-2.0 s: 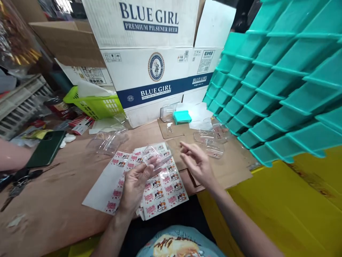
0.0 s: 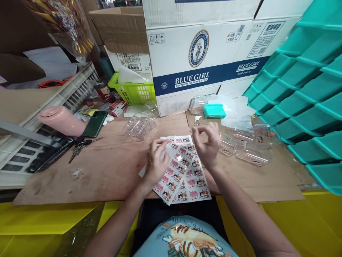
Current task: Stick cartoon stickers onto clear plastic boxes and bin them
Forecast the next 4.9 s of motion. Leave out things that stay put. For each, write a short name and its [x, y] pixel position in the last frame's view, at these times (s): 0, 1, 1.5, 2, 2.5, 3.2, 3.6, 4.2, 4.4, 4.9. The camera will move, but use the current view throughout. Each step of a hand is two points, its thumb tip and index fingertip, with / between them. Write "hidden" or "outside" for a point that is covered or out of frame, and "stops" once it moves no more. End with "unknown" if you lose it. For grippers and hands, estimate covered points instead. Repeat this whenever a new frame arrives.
clear plastic box: hidden [137, 128] [137, 140] [162, 156] [169, 152] [169, 155] [171, 155] [249, 121] [257, 124] [261, 128]
pink cartoon sticker: [199, 131] [155, 142] [146, 114] [168, 153] [173, 154] [171, 156] [174, 156] [245, 122] [256, 125] [260, 130]
left hand: [170, 152]/[171, 140] [132, 122]/[134, 125] [133, 141]/[136, 139] [170, 158]/[167, 151] [177, 161]/[176, 153] [168, 158]/[173, 156] [166, 154]/[172, 154] [162, 148]/[159, 140] [144, 138]/[139, 135] [165, 150]/[162, 147]
right hand: [193, 130]/[193, 135] [164, 153]/[161, 136] [143, 128]/[146, 111] [199, 164]/[178, 155] [200, 165]/[180, 159] [197, 163]/[178, 158] [185, 168]/[186, 149] [242, 130]/[255, 114] [251, 125]/[254, 115] [173, 147]/[172, 138]

